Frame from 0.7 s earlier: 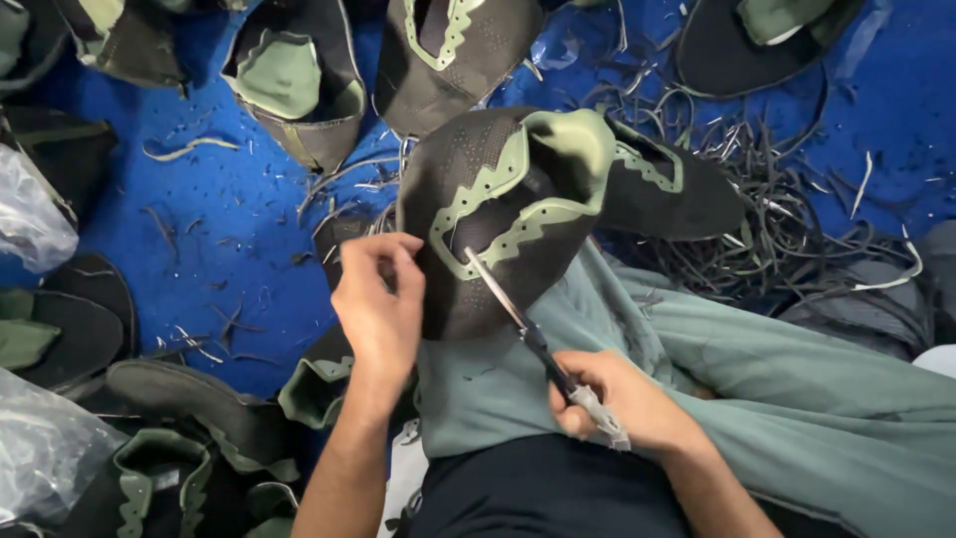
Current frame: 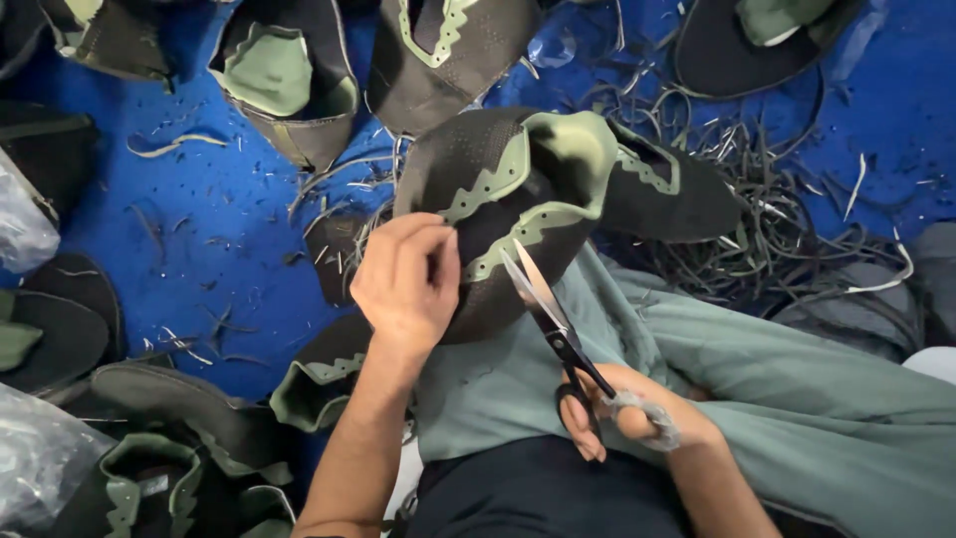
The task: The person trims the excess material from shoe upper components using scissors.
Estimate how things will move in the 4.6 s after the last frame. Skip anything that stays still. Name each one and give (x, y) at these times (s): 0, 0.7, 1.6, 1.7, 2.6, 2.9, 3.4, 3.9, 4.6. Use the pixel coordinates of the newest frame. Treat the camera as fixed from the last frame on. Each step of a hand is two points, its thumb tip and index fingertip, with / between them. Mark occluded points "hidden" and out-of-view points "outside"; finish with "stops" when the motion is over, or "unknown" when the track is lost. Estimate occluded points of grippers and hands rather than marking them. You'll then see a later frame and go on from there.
metal scissors with black handles: (562, 342) (605, 289) (782, 268) (805, 272) (705, 288) (715, 284) (748, 280) (817, 290) (724, 245)
dark shoe upper with green trim: (500, 217) (500, 232) (674, 263) (684, 259) hidden hidden hidden hidden hidden
dark shoe upper with green trim: (665, 187) (665, 187) (665, 187) (665, 187) (665, 187) (701, 201) (750, 45) outside (606, 227)
left hand: (449, 231)/(443, 230) (442, 238)/(413, 204) (645, 306)/(655, 200) (642, 310)/(665, 194) outside (608, 246)/(654, 157) (637, 99)/(781, 1) (836, 271)/(911, 238) (463, 226)/(477, 176)
right hand: (647, 418)/(584, 411) (613, 370)/(596, 360) (679, 315)/(673, 286) (669, 325)/(687, 311) (685, 280)/(658, 281) (694, 278)/(665, 278) (705, 279)/(682, 277) (709, 288)/(761, 260) (611, 293)/(629, 267)

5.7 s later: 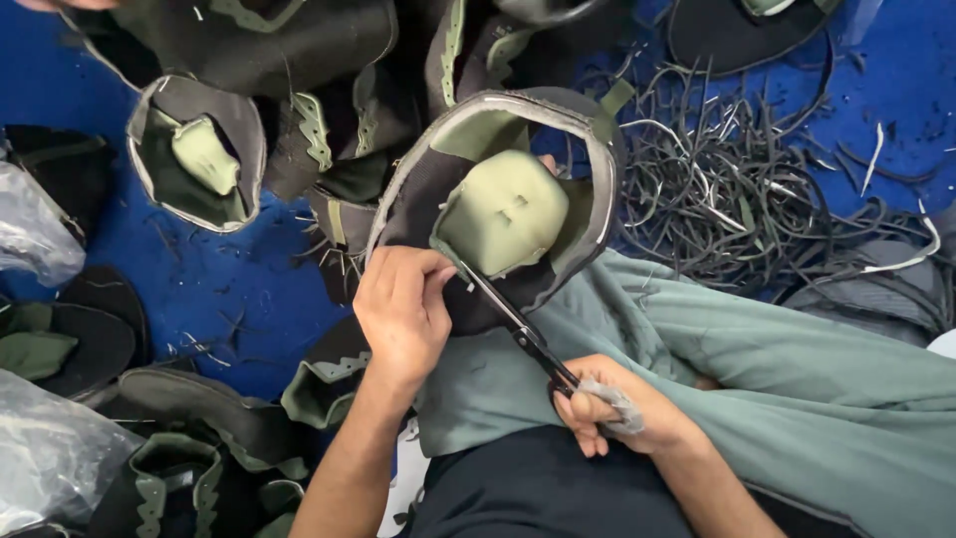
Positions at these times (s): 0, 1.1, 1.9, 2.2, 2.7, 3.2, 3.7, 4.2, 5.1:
metal scissors with black handles: (530, 338) (530, 338) (649, 253) (639, 197) (686, 204) (748, 213) (641, 266) (657, 245) (647, 245)
dark shoe upper with green trim: (493, 209) (502, 214) (509, 224) (527, 199) (553, 190) (571, 191) (483, 126) (505, 149) (535, 213)
left hand: (449, 265)/(439, 267) (396, 180)/(390, 184) (398, 199)/(391, 203) (490, 210)/(481, 196) (483, 299)/(477, 245) (487, 235)/(478, 170) (459, 175)/(450, 123) (462, 187)/(455, 143) (473, 224)/(467, 177)
right hand: (582, 405)/(579, 417) (581, 405)/(566, 419) (574, 314)/(613, 304) (562, 260)/(579, 237) (599, 249)/(612, 232) (630, 274)/(643, 241) (608, 343)/(585, 322) (612, 291)/(626, 310) (623, 284)/(665, 301)

